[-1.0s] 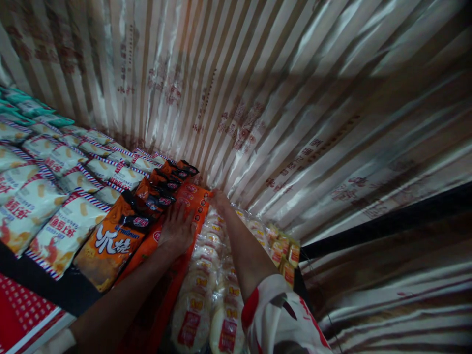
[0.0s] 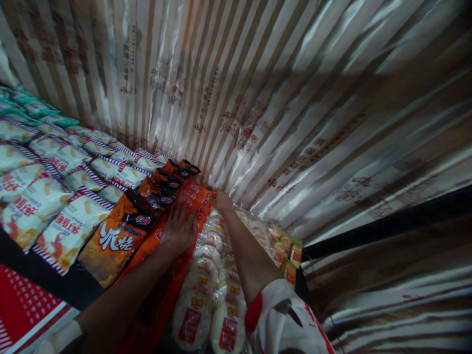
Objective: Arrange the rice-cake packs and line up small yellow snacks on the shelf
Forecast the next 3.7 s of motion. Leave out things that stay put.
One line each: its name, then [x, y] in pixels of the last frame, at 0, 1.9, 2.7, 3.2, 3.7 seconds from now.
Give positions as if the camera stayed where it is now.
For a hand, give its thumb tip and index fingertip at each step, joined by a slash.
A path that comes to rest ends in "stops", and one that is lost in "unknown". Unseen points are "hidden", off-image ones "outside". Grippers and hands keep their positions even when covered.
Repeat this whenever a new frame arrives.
left hand: [195, 222]/[196, 209] [181, 214]/[185, 201] [178, 215]/[184, 202] stops
right hand: [210, 198]/[213, 191] [189, 191]/[183, 186] [179, 186]/[179, 181] [180, 183]/[178, 176] unknown

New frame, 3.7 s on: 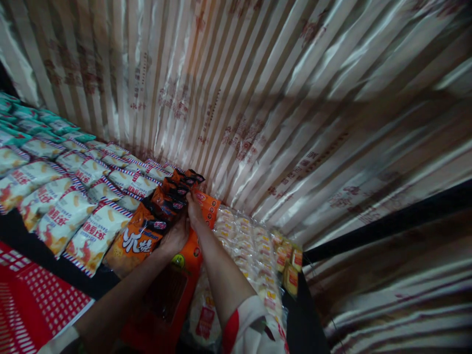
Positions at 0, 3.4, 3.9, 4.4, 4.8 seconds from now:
left hand: [188, 220]/[193, 210] [190, 273]/[193, 258] [189, 271]/[194, 254] [190, 269]/[194, 249] [183, 259]/[189, 243]

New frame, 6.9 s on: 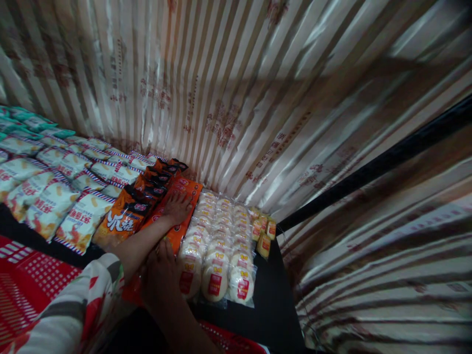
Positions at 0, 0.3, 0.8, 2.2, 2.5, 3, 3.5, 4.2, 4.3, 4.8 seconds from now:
large orange snack-stick pack: [165, 234] [164, 234] [156, 239] stops
left hand: [190, 206]/[191, 197] [191, 204]/[191, 196] [209, 248]/[211, 233] [225, 287]/[226, 262] [225, 287]/[226, 262] [225, 286]/[228, 264] [227, 290]/[227, 263] [238, 301]/[242, 276] [237, 300]/[241, 275] [241, 303]/[244, 276]
right hand: [143, 266]/[149, 246] [146, 267]/[149, 249] [224, 230]/[225, 218] [207, 216]/[214, 206] [207, 216]/[214, 206] [223, 216]/[227, 207] [256, 242]/[252, 234] [249, 253]/[246, 241] [249, 253]/[246, 241] [250, 238]/[249, 229]

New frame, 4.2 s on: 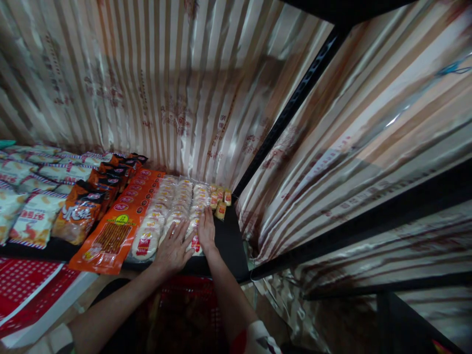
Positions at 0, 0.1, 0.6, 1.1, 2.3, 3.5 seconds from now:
right hand: [204, 214]/[205, 208] [203, 214]/[205, 209] [205, 204]/[207, 199] [203, 200]/[204, 196] [202, 192]/[205, 184] [205, 190]/[206, 186]

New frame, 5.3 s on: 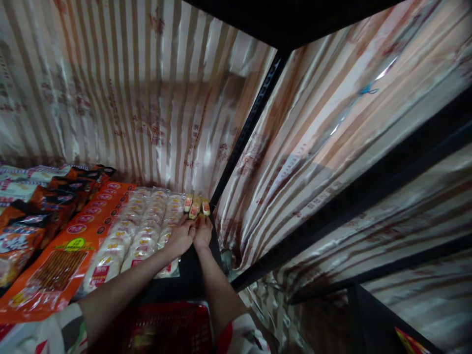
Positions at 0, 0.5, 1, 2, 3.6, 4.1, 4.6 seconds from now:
right hand: [196, 224]/[199, 217] [196, 227]/[200, 218] [198, 230]/[201, 221] [208, 229]/[207, 221] unknown

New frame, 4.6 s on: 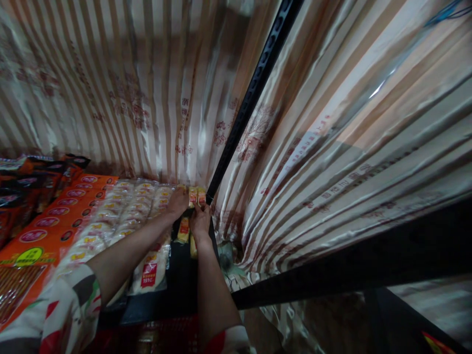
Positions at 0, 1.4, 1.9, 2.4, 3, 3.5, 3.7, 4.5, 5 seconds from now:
small yellow wrapped snack: [194, 246] [194, 246] [194, 246] [195, 241] [200, 240] [196, 240] [195, 240] [199, 232] [202, 229]
right hand: [197, 213]/[193, 202] [201, 211]/[196, 203] [202, 224]/[199, 214] [196, 246]/[198, 230] [198, 243]/[214, 225] [194, 244]/[208, 225] [193, 244]/[206, 226] [196, 239]/[208, 228] [197, 237]/[204, 226]

